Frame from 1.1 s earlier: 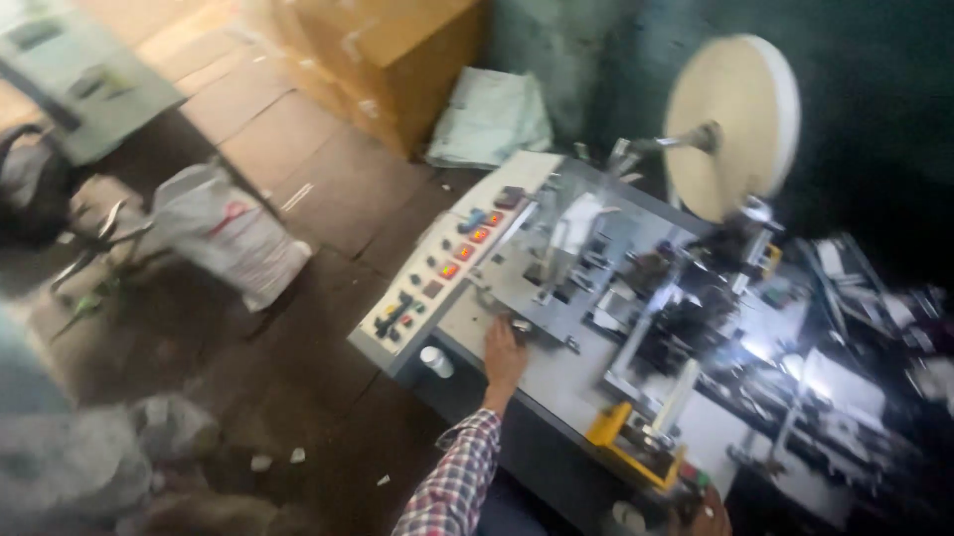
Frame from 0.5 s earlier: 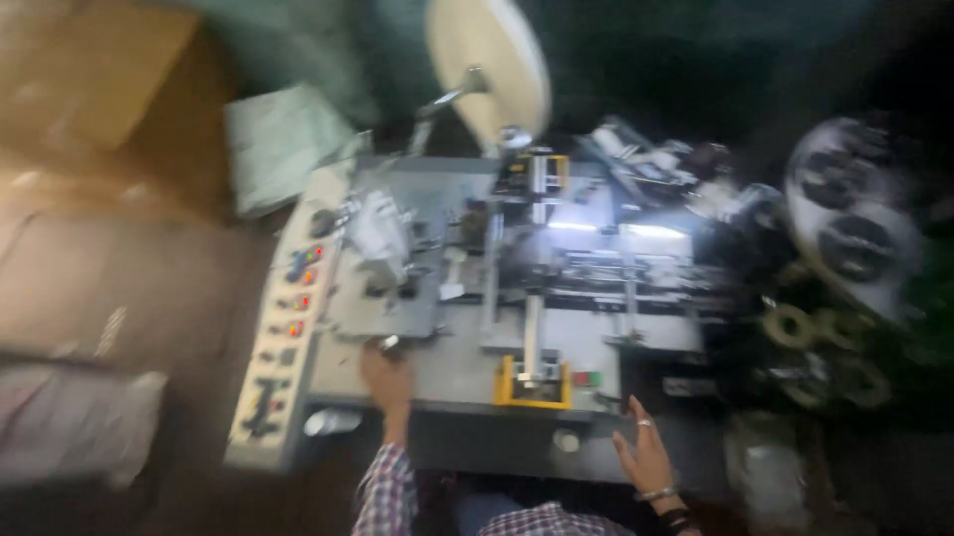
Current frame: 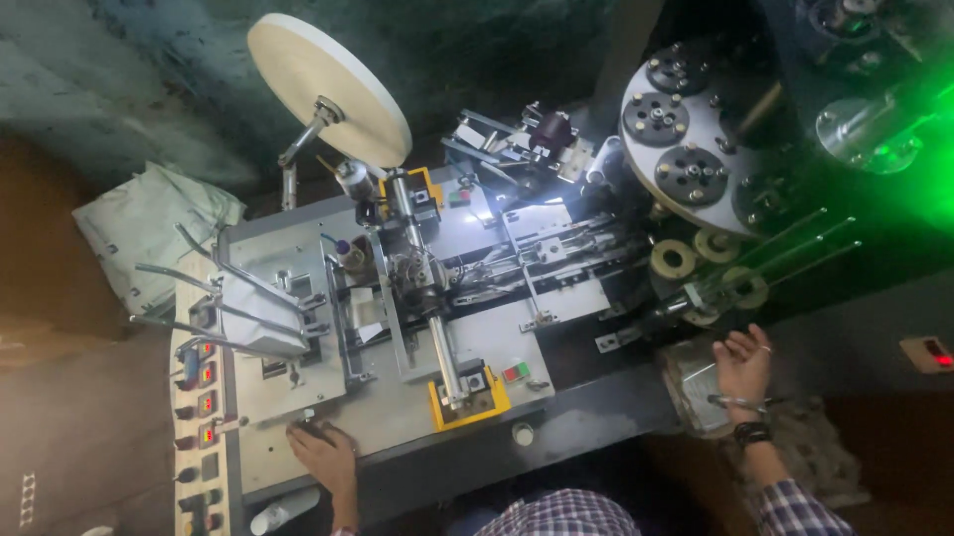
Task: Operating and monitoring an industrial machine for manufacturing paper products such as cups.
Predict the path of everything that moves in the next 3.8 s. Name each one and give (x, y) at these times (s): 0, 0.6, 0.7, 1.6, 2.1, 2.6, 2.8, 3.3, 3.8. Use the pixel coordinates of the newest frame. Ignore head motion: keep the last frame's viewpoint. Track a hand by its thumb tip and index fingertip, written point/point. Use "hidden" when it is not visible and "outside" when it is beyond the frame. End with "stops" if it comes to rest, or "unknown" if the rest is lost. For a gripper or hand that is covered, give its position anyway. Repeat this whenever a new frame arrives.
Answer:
left hand: (330, 428)/(291, 422) (344, 439)/(311, 433) (345, 439)/(312, 434) (349, 441)/(315, 434) (354, 448)/(321, 439) stops
right hand: (715, 346)/(748, 326) (618, 456)/(623, 440) (623, 456)/(628, 440) (568, 356)/(578, 339) (545, 326)/(555, 316) (560, 328)/(561, 318) (566, 330)/(565, 322) (563, 331)/(565, 323) (557, 319)/(561, 307)

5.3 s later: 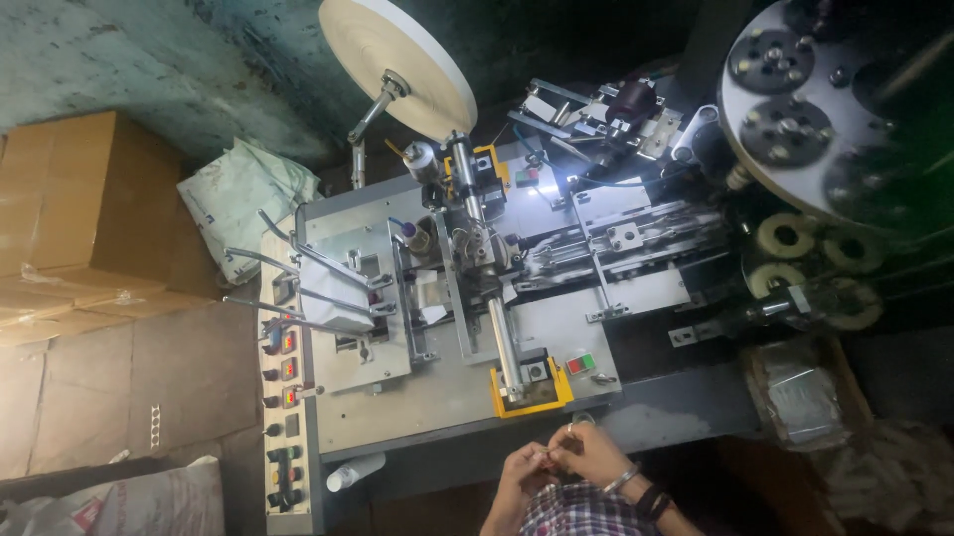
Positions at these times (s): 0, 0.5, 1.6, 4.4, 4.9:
left hand: (540, 453)/(547, 460) (550, 454)/(556, 455) (557, 451)/(555, 439) unknown
right hand: (554, 452)/(554, 451) (557, 446)/(557, 447) (567, 454)/(565, 445) (568, 441)/(571, 421) (603, 447)/(610, 430)

